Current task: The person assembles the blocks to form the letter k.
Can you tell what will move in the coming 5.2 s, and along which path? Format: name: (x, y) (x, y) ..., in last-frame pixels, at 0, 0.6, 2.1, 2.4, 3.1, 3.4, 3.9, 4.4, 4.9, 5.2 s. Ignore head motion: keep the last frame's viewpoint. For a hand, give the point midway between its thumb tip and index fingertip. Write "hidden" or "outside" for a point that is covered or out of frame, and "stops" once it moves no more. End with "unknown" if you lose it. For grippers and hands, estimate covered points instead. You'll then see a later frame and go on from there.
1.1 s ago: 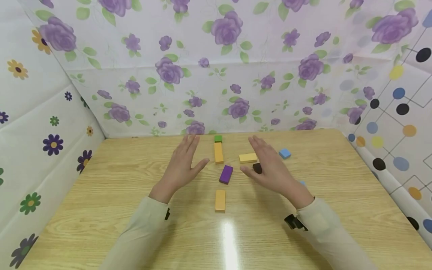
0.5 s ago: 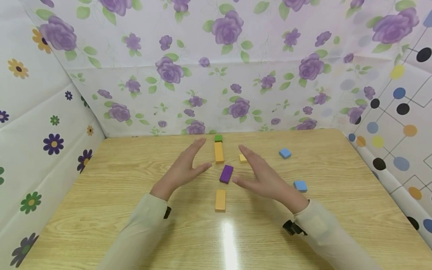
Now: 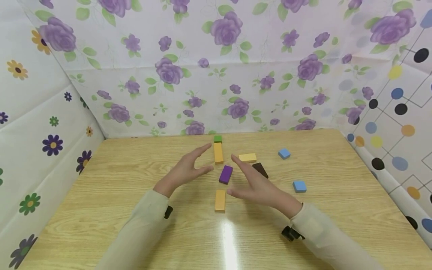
left hand: (210, 155) (216, 162) (222, 170) (221, 171) unknown
right hand: (227, 170) (223, 182) (221, 195) stops

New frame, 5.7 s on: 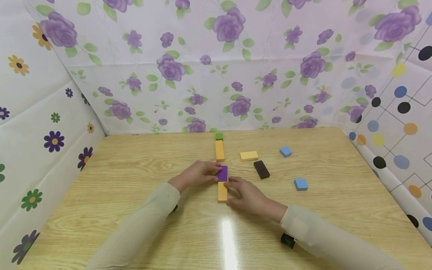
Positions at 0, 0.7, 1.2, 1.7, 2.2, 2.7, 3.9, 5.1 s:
right hand: (223, 190) (222, 190) (223, 190) (223, 190) (227, 182) (228, 169) (219, 144) (217, 145)

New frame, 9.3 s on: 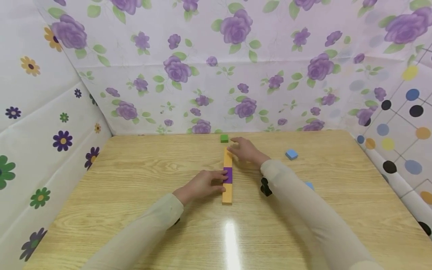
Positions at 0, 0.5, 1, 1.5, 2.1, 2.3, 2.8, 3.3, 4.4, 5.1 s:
right hand: (227, 143) (227, 137) (222, 135) (223, 136) (223, 138) (223, 138) (226, 139) (226, 141) stops

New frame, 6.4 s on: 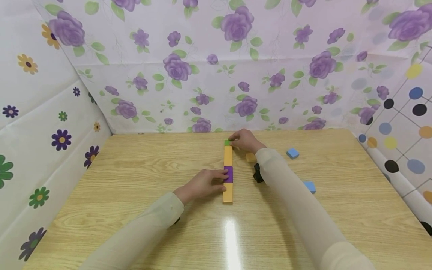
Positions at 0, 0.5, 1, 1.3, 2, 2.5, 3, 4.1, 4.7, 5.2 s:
right hand: (227, 141) (227, 141) (227, 140) (228, 138) (232, 137) (241, 136) (251, 140) (252, 154) stops

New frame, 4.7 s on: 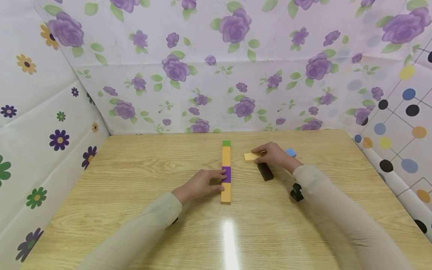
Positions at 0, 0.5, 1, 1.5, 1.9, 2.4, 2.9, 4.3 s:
yellow rectangular block: (252, 157) (252, 156) (252, 153) (246, 159) (242, 167) (242, 178) (241, 180) (240, 182)
right hand: (250, 155) (250, 154) (249, 152) (244, 159) (240, 166) (241, 177) (240, 179) (238, 182)

